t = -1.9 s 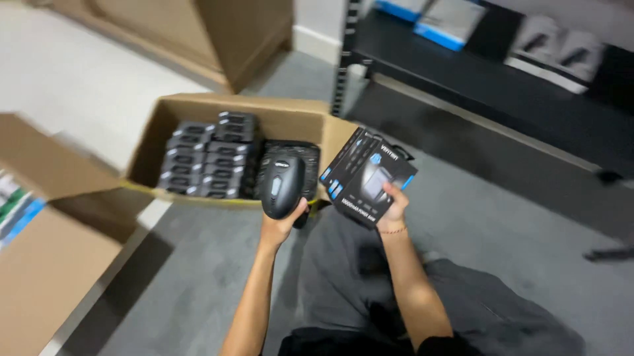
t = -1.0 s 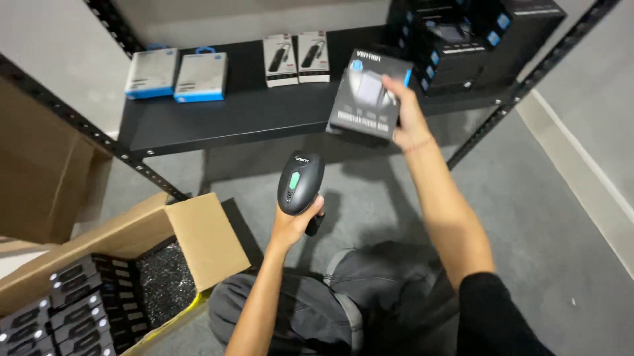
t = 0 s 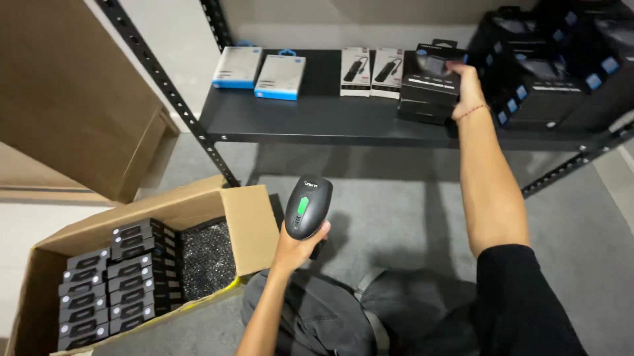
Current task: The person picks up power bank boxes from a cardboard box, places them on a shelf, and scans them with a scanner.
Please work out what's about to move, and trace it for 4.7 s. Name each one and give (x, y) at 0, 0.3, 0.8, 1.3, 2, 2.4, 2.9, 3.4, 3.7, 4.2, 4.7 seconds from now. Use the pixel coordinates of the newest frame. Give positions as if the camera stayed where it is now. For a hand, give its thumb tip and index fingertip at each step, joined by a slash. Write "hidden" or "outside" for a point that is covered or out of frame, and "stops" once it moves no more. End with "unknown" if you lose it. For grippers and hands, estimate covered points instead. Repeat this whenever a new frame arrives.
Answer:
black handheld barcode scanner: (308, 207) (306, 207) (319, 180) (314, 166) (301, 150) (303, 149) (299, 161) (301, 167) (281, 170) (247, 169) (210, 150)
black power bank box: (434, 68) (415, 66) (447, 70) (453, 74) stops
black power bank box: (427, 104) (412, 100) (441, 103) (446, 108) stops
black power bank box: (424, 116) (410, 112) (438, 114) (442, 119) stops
white USB hub box: (387, 72) (387, 72) (387, 72) (387, 72) (378, 73) (359, 62) (347, 66) stops
white and blue box: (280, 76) (280, 76) (280, 76) (280, 76) (280, 76) (280, 76) (280, 76) (280, 76) (280, 76) (289, 77) (244, 55)
left hand: (329, 224)/(323, 233) (327, 223)/(322, 233) (337, 198)/(327, 209) (335, 185)/(328, 197) (321, 165)/(315, 182) (322, 167)/(315, 181) (318, 177)/(310, 192) (317, 183)/(307, 196) (302, 189)/(292, 202) (270, 186)/(262, 192) (235, 162)/(230, 178)
right hand: (446, 65)/(449, 70) (427, 60)/(429, 64) (460, 63)/(459, 70) (365, 132)/(366, 125) (354, 87)/(380, 74) (343, 82)/(361, 63) (329, 92)/(349, 63) (325, 90)/(345, 67) (276, 105)/(288, 75) (268, 101)/(293, 80) (229, 75)/(246, 49)

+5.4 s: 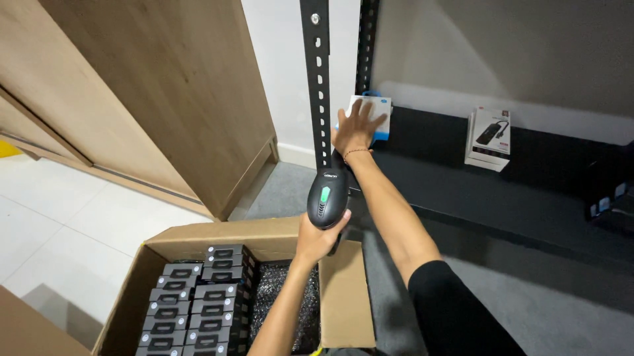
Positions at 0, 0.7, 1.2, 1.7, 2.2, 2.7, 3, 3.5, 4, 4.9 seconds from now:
black handheld barcode scanner: (328, 198) (372, 175) (355, 182) (351, 183) (352, 180) (352, 180) (351, 181) (354, 181) (355, 181) (546, 313)
black power bank box: (624, 188) (624, 188) (624, 188) (624, 188) (624, 188) (624, 188) (624, 188) (624, 188) (624, 188) outside
white USB hub box: (490, 133) (490, 133) (490, 133) (490, 133) (490, 133) (490, 133) (480, 129) (425, 126) (423, 125) (434, 131)
white USB hub box: (485, 163) (485, 163) (485, 163) (485, 163) (485, 163) (485, 163) (458, 160) (418, 155) (414, 155) (428, 160)
white and blue box: (369, 116) (416, 129) (410, 128) (405, 130) (378, 113) (379, 115) stops
white and blue box: (377, 136) (417, 147) (400, 151) (393, 151) (369, 135) (370, 136) (376, 142) stops
left hand: (348, 215)/(340, 225) (390, 194)/(383, 205) (376, 199)/(363, 190) (371, 199)/(361, 192) (371, 197)/(355, 189) (371, 195)/(353, 187) (366, 199)/(356, 188) (371, 197)/(357, 189) (374, 196)/(357, 188) outside/(543, 350)
right hand: (333, 127)/(342, 115) (381, 149)/(388, 137) (384, 154)/(413, 130) (387, 157)/(410, 132) (369, 136)/(381, 117) (364, 141)/(383, 118) (435, 148)/(468, 120) (411, 158)/(417, 136) (405, 155)/(416, 133) outside

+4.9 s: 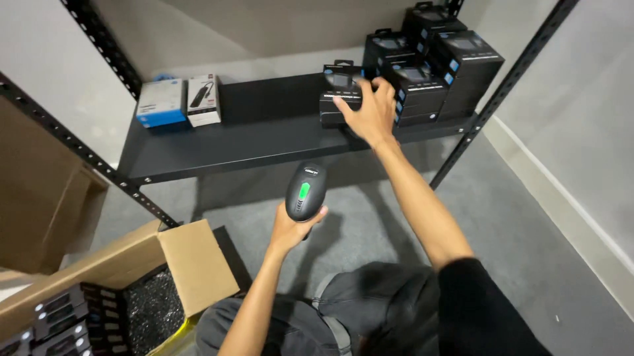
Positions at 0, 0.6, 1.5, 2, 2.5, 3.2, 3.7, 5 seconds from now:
black handheld barcode scanner: (306, 192) (277, 211) (300, 231) (309, 224) (311, 226) (332, 157) (336, 98) (297, 181)
black power bank box: (343, 85) (353, 106) (340, 172) (338, 152) (342, 155) (375, 133) (407, 26) (396, 32)
black power bank box: (336, 113) (336, 113) (336, 113) (336, 113) (336, 113) (336, 113) (336, 113) (338, 91)
left hand: (325, 212)/(314, 216) (303, 223)/(298, 228) (318, 247)/(316, 258) (325, 246)/(321, 260) (326, 248)/(320, 263) (355, 172)/(353, 164) (353, 113)/(351, 116) (314, 198)/(311, 207)
right hand: (338, 102)/(358, 86) (344, 138)/(376, 104) (363, 170)/(335, 156) (362, 157)/(329, 142) (366, 160)/(334, 142) (374, 162)/(387, 120) (389, 44)/(409, 39) (346, 100)/(370, 102)

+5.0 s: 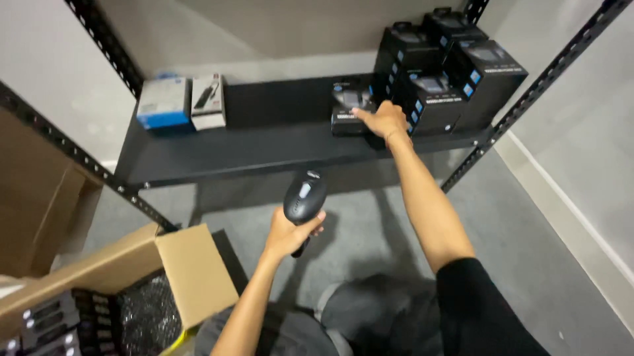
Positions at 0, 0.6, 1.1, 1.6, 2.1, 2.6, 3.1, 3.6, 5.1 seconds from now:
black handheld barcode scanner: (305, 197) (278, 225) (274, 265) (283, 258) (274, 262) (313, 277) (298, 295) (329, 310) (353, 210)
black power bank box: (351, 102) (327, 183) (342, 224) (341, 238) (328, 245) (350, 227) (356, 256) (350, 241) (427, 188)
left hand: (322, 216)/(319, 224) (300, 244)/(299, 247) (298, 282)/(296, 284) (309, 276)/(301, 257) (300, 278)/(293, 263) (341, 304)/(333, 295) (321, 316)/(319, 321) (347, 338)/(344, 347) (377, 235)/(368, 232)
right hand: (356, 110)/(381, 112) (354, 182)/(354, 179) (359, 233)/(355, 216) (355, 240)/(355, 228) (342, 250)/(347, 223) (368, 240)/(347, 222) (388, 256)/(347, 230) (376, 241)/(351, 220) (395, 217)/(459, 178)

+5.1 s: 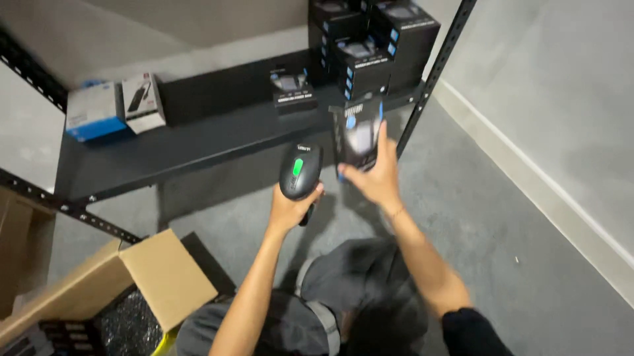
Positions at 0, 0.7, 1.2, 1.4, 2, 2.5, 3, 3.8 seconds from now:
black handheld barcode scanner: (300, 171) (285, 124) (272, 145) (268, 149) (242, 240) (228, 218) (228, 228) (235, 229)
black power bank box: (359, 135) (358, 33) (354, 34) (361, 40) stops
black power bank box: (292, 88) (292, 88) (292, 88) (292, 88) (291, 91) (276, 201) (276, 215) (278, 211)
left hand: (325, 189)/(318, 189) (308, 139)/(305, 143) (294, 158)/(291, 163) (289, 162)/(286, 168) (265, 247)/(265, 251) (258, 221)/(246, 214) (258, 233)/(242, 226) (264, 235)/(252, 229)
right hand: (340, 170)/(387, 123) (350, 55)/(365, 41) (346, 62)/(363, 39) (335, 60)/(362, 38) (278, 116)/(302, 91) (270, 245)/(303, 206) (288, 229)/(301, 199) (294, 221)/(303, 194)

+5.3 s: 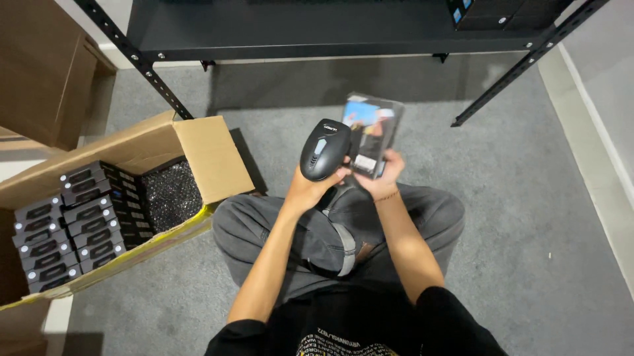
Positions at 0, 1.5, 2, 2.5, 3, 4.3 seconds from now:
black handheld barcode scanner: (325, 150) (339, 151) (332, 106) (379, 28) (364, 34) outside
black power bank box: (371, 134) (377, 98) (365, 100) outside outside outside
left hand: (350, 171)/(344, 158) (351, 176)/(349, 178) (363, 115)/(352, 104) (405, 55)/(400, 50) (385, 56)/(381, 61) outside
right hand: (381, 154)/(363, 130) (403, 97)/(377, 84) (357, 138)/(380, 93) outside outside outside

